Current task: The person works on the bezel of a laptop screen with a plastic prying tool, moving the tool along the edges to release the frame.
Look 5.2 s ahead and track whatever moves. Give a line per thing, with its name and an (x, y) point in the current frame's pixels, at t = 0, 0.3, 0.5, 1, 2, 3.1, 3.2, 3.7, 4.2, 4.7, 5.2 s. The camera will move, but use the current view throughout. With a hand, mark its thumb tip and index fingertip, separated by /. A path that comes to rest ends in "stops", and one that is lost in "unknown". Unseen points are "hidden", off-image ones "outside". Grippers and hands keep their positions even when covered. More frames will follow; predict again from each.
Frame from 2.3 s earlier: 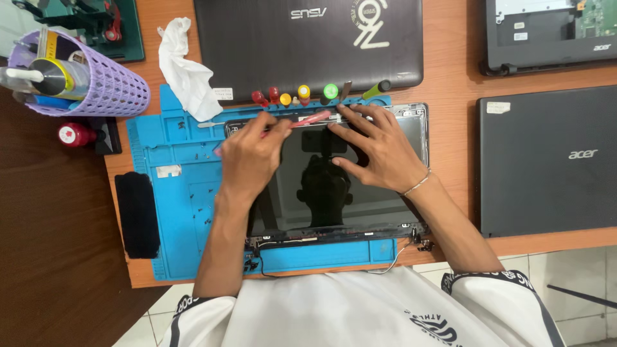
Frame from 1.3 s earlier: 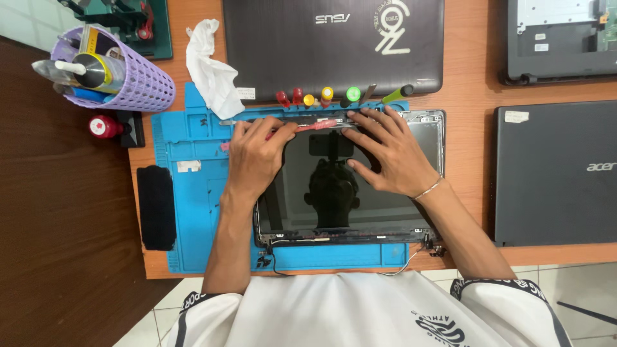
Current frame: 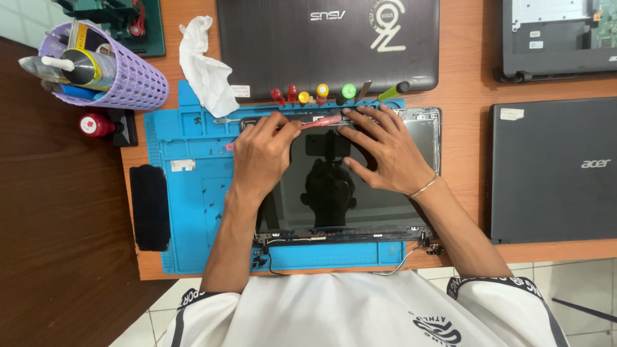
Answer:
pink plastic toothbrush-like tool: (286, 130) (287, 129) (288, 129) (292, 127) (304, 127) (294, 130) (295, 132) (288, 130) (290, 126) (302, 126) (301, 131)
left hand: (295, 131)/(296, 125) (297, 128)/(297, 124) (299, 129)/(299, 123) (303, 128)/(303, 123) (303, 129)/(313, 121) (303, 132)/(305, 128) (305, 133)/(307, 127) (299, 130)/(297, 125) (300, 124)/(301, 123) (312, 125)/(311, 119) (307, 130)/(310, 125)
right hand: (348, 161)/(340, 127) (350, 163)/(344, 129) (355, 165)/(350, 128) stops

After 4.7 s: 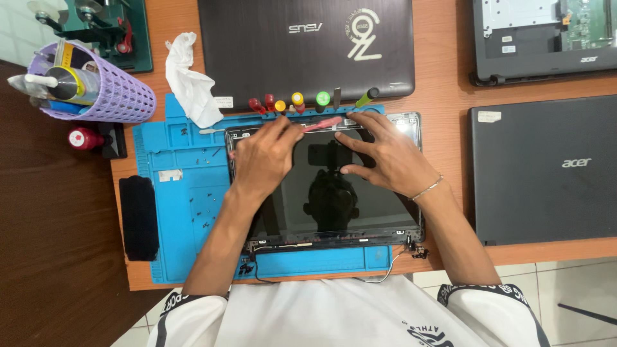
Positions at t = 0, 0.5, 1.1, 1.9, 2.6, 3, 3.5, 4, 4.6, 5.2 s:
pink plastic toothbrush-like tool: (288, 135) (288, 140) (284, 139) (274, 139) (267, 139) (266, 146) (257, 146) (267, 141) (266, 139) (247, 143)
left hand: (298, 133)/(298, 128) (294, 139)/(296, 133) (294, 138)/(293, 134) (285, 139)/(282, 132) (278, 139)/(277, 136) (277, 145)/(274, 141) (269, 145)/(268, 142) (278, 140)/(274, 136) (275, 139)/(272, 137) (259, 140)/(258, 139)
right hand: (344, 173)/(338, 137) (343, 174)/(338, 136) (346, 175)/(340, 137) (345, 174)/(339, 137) (345, 175)/(340, 138) (345, 175)/(340, 139) (346, 176)/(341, 139) (345, 176)/(340, 138) (345, 175)/(340, 137) (326, 168)/(320, 133)

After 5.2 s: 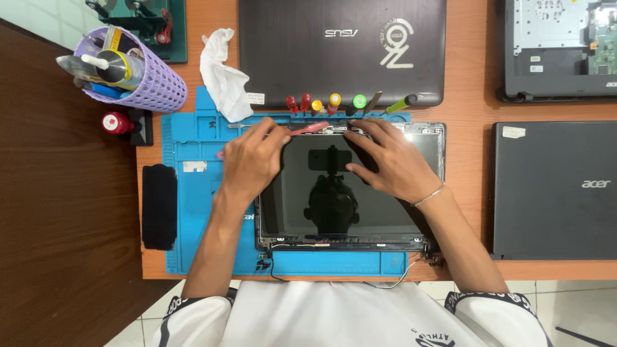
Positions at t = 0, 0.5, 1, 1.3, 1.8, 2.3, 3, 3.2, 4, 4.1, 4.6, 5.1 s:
pink plastic toothbrush-like tool: (275, 138) (274, 139) (279, 139) (281, 141) (277, 133) (285, 134) (267, 139) (269, 141) (282, 136) (281, 135) (295, 136) (301, 134)
left hand: (287, 136)/(286, 135) (288, 140)/(287, 137) (290, 139)/(287, 137) (293, 139)/(289, 139) (290, 132)/(288, 131) (297, 134)/(294, 133) (277, 140)/(274, 139) (280, 140)/(277, 138) (295, 136)/(291, 134) (292, 134)/(289, 134) (304, 136)/(304, 132) (311, 135)/(309, 132)
right hand: (350, 168)/(347, 133) (345, 168)/(341, 131) (345, 169)/(341, 131) (344, 169)/(341, 131) (345, 170)/(342, 132) (345, 170)/(340, 131) (344, 170)/(341, 133) (345, 171)/(340, 133) (346, 170)/(343, 133) (349, 170)/(347, 134) (356, 167)/(356, 135) (364, 165)/(361, 135)

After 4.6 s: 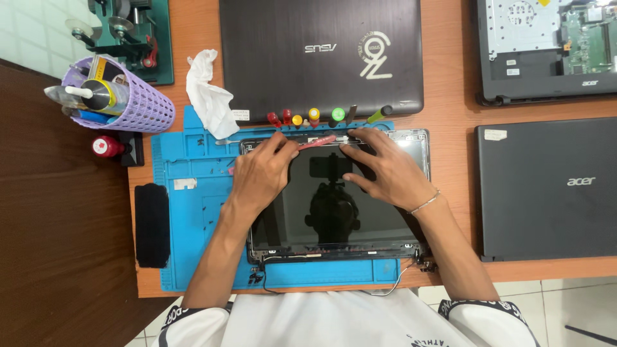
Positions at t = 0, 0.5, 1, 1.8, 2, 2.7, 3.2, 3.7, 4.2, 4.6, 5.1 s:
pink plastic toothbrush-like tool: (284, 151) (291, 149) (302, 148) (314, 149) (317, 148) (321, 142) (325, 143) (317, 147) (320, 148) (322, 147) (314, 150)
left hand: (294, 151)/(293, 147) (300, 150)/(298, 147) (312, 149)/(310, 144) (326, 148)/(323, 142) (331, 146)/(328, 140) (334, 138)/(330, 137) (336, 141)/(334, 138) (329, 145)/(326, 144) (328, 146)/(327, 144) (333, 144)/(330, 139) (323, 150)/(319, 145)
right hand: (346, 179)/(344, 147) (353, 177)/(349, 147) (363, 172)/(357, 148) (377, 174)/(373, 145) stops

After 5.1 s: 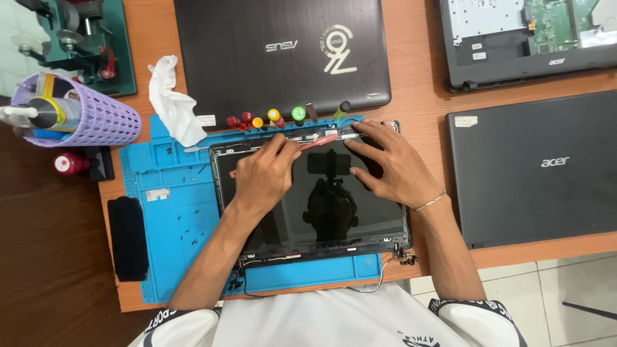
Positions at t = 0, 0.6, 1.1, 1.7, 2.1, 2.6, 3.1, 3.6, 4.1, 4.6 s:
pink plastic toothbrush-like tool: (286, 152) (272, 153) (266, 155) (277, 156) (281, 153) (277, 151) (262, 155) (258, 157) (258, 155) (234, 165)
left hand: (296, 151)/(292, 146) (287, 147)/(284, 146) (278, 153)/(274, 152) (288, 155)/(285, 153) (291, 151)/(288, 148) (291, 147)/(287, 148) (271, 151)/(269, 150) (270, 157)/(268, 155) (269, 154)/(267, 150) (247, 164)/(244, 163)
right hand: (353, 171)/(348, 142) (355, 171)/(349, 137) (353, 171)/(345, 140) (351, 172)/(342, 142) (351, 172)/(342, 140) (351, 171)/(343, 141) (352, 171)/(343, 141) (345, 171)/(332, 145) (333, 169)/(319, 145) (321, 171)/(310, 148)

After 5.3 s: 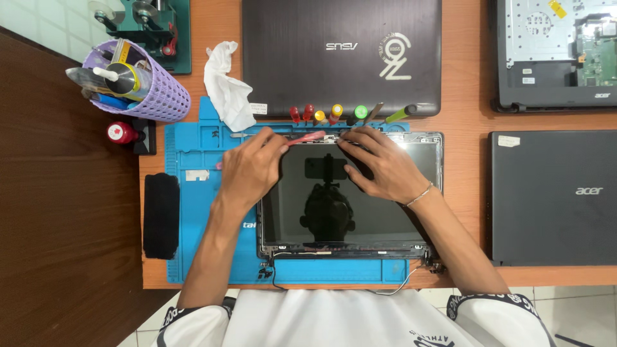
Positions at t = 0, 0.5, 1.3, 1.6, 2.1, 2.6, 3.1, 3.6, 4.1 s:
pink plastic toothbrush-like tool: (274, 147) (280, 145) (268, 146) (272, 150) (278, 147) (268, 147) (263, 147) stops
left hand: (286, 145)/(285, 146) (291, 144)/(289, 143) (281, 145)/(278, 145) (284, 148)/(283, 149) (290, 145)/(287, 146) (279, 146)/(277, 146) (274, 146)/(273, 145) (275, 148)/(274, 147) (271, 147)/(267, 146)

